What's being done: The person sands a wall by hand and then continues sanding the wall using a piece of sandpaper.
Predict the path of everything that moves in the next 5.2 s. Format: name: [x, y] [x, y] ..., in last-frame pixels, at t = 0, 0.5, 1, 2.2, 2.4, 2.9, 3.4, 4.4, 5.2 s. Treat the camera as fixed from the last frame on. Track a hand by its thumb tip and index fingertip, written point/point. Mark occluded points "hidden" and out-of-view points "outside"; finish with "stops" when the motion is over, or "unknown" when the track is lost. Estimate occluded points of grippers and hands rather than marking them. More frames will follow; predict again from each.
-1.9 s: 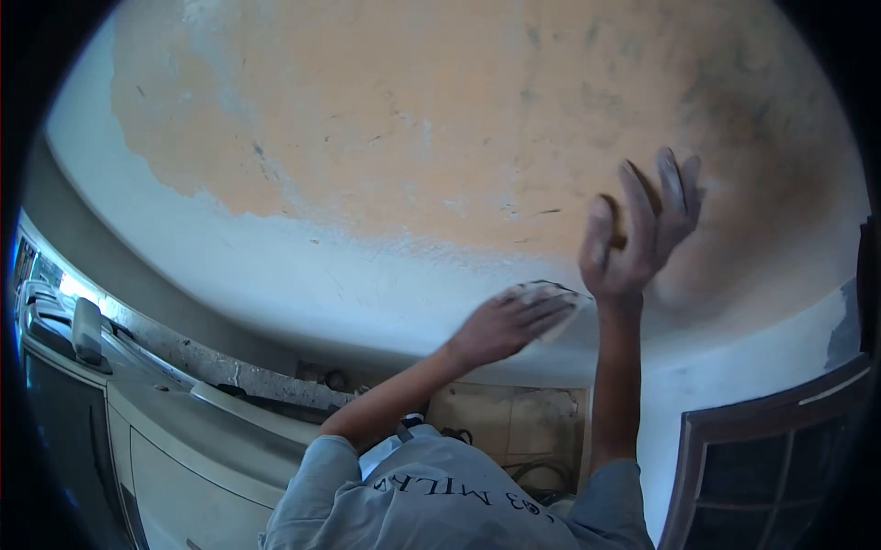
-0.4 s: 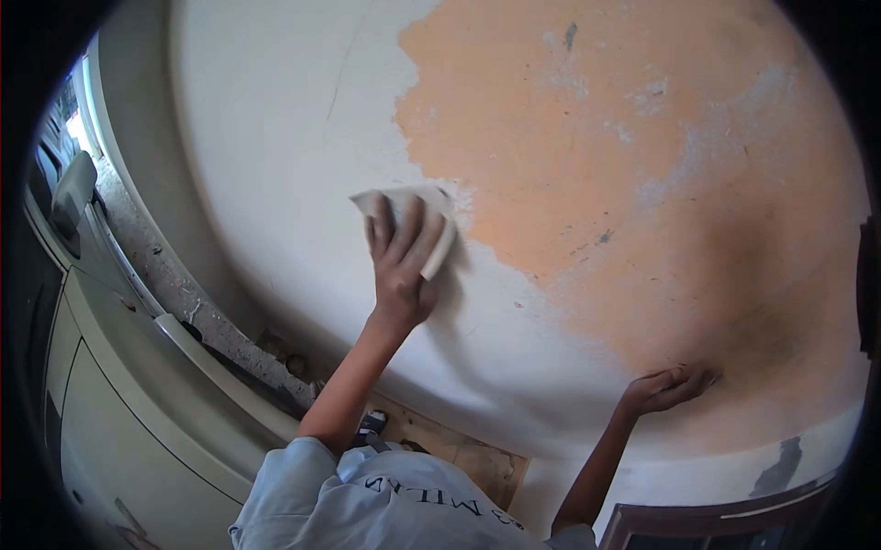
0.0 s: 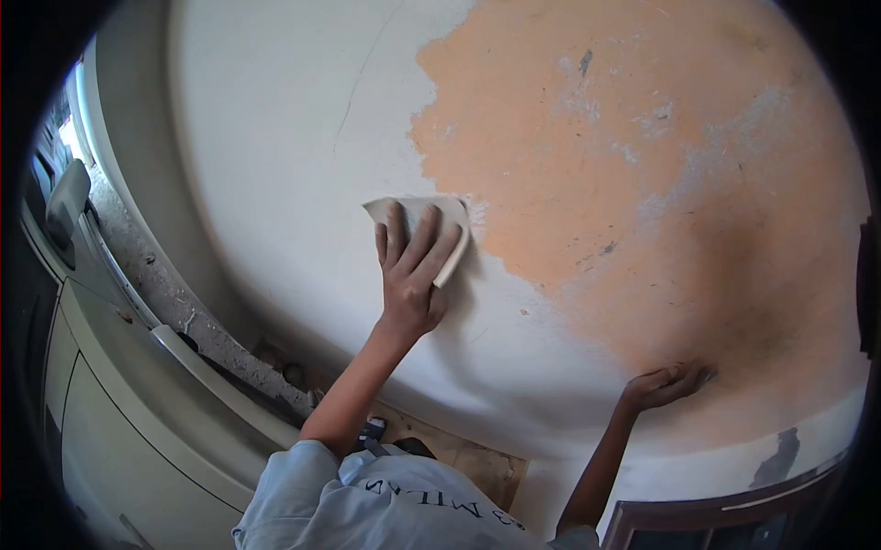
folded sheet of sandpaper: [423, 231] [423, 224] [463, 238] [449, 257] stops
left hand: [468, 279]/[472, 241] [457, 254]/[457, 217] [487, 283]/[503, 246] [469, 295]/[486, 257] [469, 294]/[484, 257] [468, 295]/[484, 258] [466, 291]/[470, 246] [475, 288]/[469, 242] [473, 286]/[466, 241]
right hand: [680, 372]/[703, 357] [599, 327]/[622, 302] [597, 326]/[618, 303] [595, 326]/[612, 305] [593, 326]/[612, 304] [592, 327]/[602, 306] [590, 326]/[601, 302] stops

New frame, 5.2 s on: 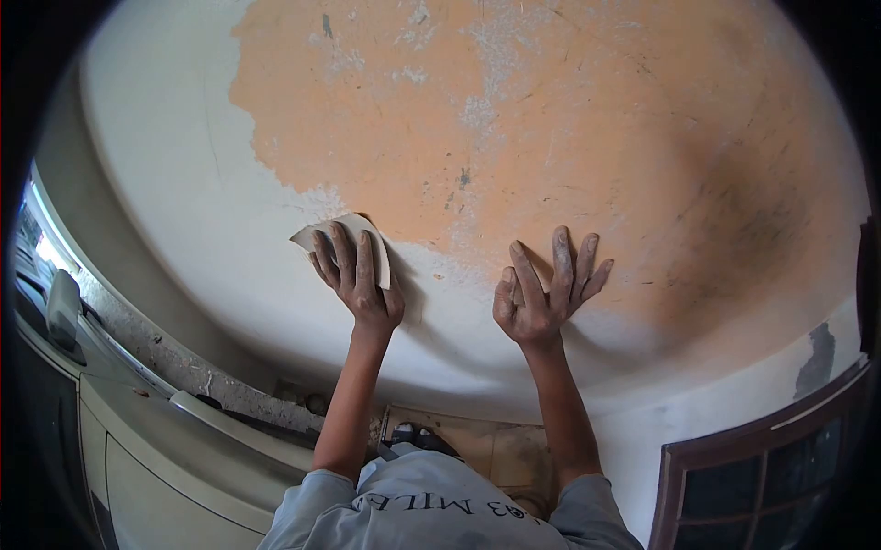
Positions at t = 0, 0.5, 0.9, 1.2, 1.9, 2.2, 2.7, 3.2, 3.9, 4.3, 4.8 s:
folded sheet of sandpaper: [346, 245] [345, 245] [346, 243] [349, 247] [436, 293] [422, 276] [367, 253] [242, 153] [284, 185] [340, 260] [340, 256]
left hand: [383, 269]/[359, 229] [384, 270]/[358, 229] [376, 260]/[357, 226] [378, 259]/[369, 225] [439, 320]/[459, 300] [441, 311]/[456, 283] [387, 280]/[396, 250] [286, 170]/[267, 127] [319, 207]/[311, 161] [370, 281]/[366, 246] [365, 278]/[363, 242]

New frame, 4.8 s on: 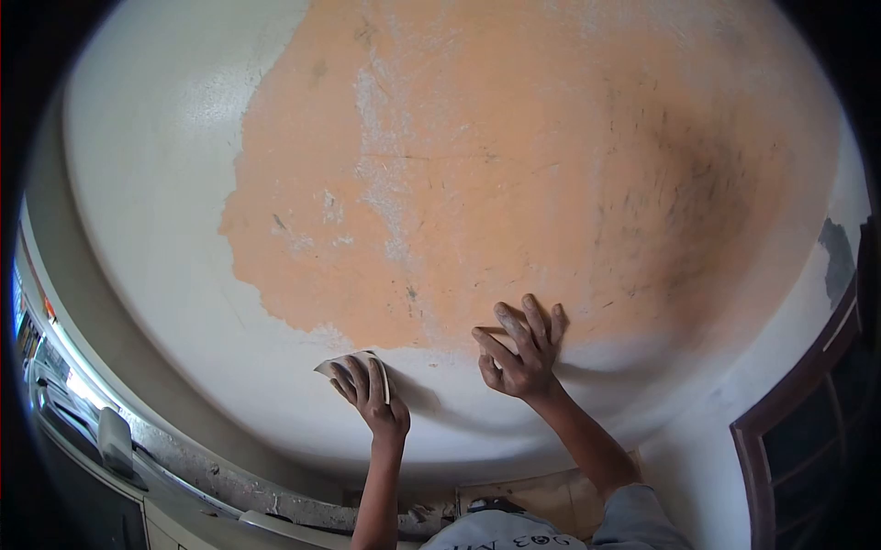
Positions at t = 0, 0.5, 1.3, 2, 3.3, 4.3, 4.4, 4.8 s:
folded sheet of sandpaper: [357, 371] [352, 371] [234, 282] [289, 328] [338, 350] [464, 368] [458, 368] [338, 363]
left hand: [382, 382]/[370, 356] [376, 379]/[363, 354] [261, 291]/[244, 258] [315, 336]/[296, 302] [371, 361]/[353, 335] [486, 388]/[485, 358] [475, 387]/[476, 360] [368, 369]/[345, 344]
right hand: [487, 352]/[476, 331] [490, 354]/[478, 335] [491, 349]/[481, 335] [487, 346]/[482, 333] [487, 346]/[482, 334] [540, 304]/[542, 275] [548, 308]/[548, 280] [551, 312]/[550, 286]

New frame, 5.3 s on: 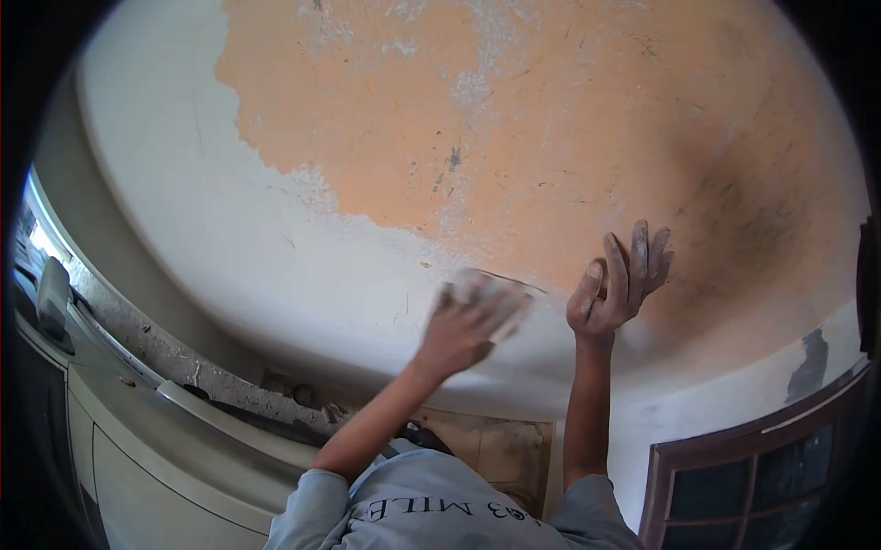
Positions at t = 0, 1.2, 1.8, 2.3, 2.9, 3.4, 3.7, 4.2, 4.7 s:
folded sheet of sandpaper: [491, 301] [311, 228] [433, 282] [399, 263] [464, 290] [401, 252] [370, 239] [412, 267] [278, 200]
left hand: [497, 324]/[516, 294] [361, 244]/[337, 209] [464, 305]/[466, 273] [444, 285]/[441, 250] [481, 326]/[493, 289] [420, 290]/[432, 253] [392, 272]/[400, 228] [425, 295]/[440, 266] [347, 232]/[334, 191]
right hand: [602, 264]/[608, 234] [603, 266]/[609, 236] [611, 272]/[611, 236] [608, 272]/[610, 239] [605, 268]/[611, 241] [605, 266]/[609, 241] [606, 264]/[613, 239] [512, 259]/[518, 236] [516, 258]/[521, 235]

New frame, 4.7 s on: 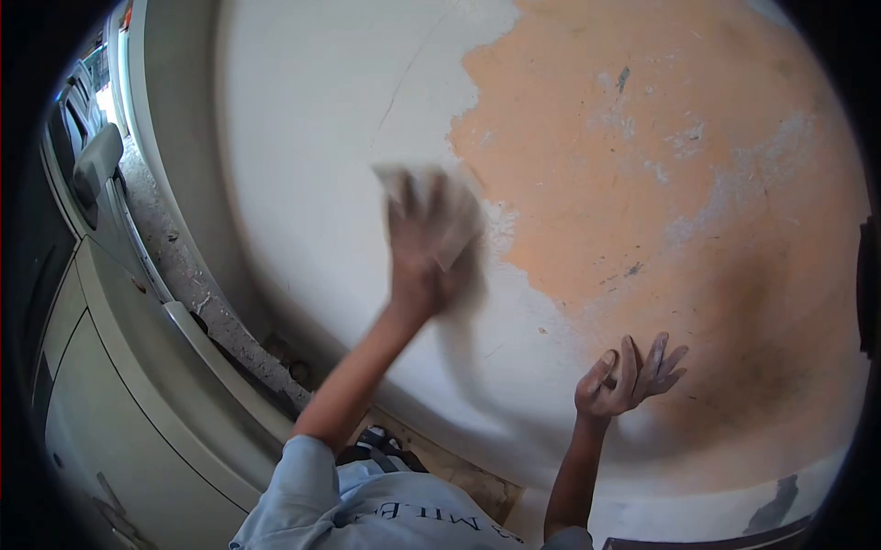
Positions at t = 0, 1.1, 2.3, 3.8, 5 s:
folded sheet of sandpaper: [431, 209] [464, 272] [466, 270] [463, 270] [415, 192]
left hand: [483, 272]/[498, 233] [476, 310]/[491, 264] [476, 311]/[493, 260] [470, 313]/[490, 259] [427, 233]/[443, 174]

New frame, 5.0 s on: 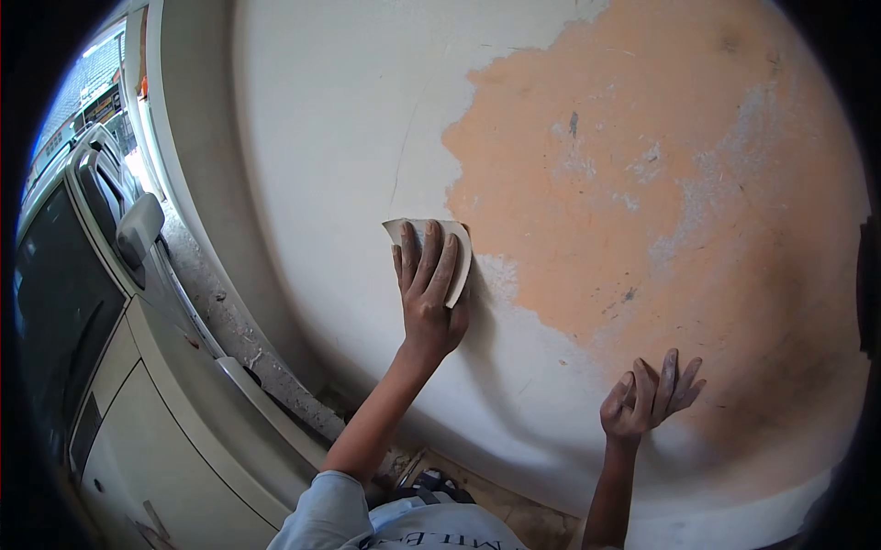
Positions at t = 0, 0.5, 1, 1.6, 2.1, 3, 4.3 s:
left hand: [448, 288]/[452, 236] [448, 285]/[450, 235] [449, 274]/[447, 235] [447, 283]/[450, 233] [462, 273]/[453, 233] [463, 279]/[459, 228] [448, 282]/[458, 236]

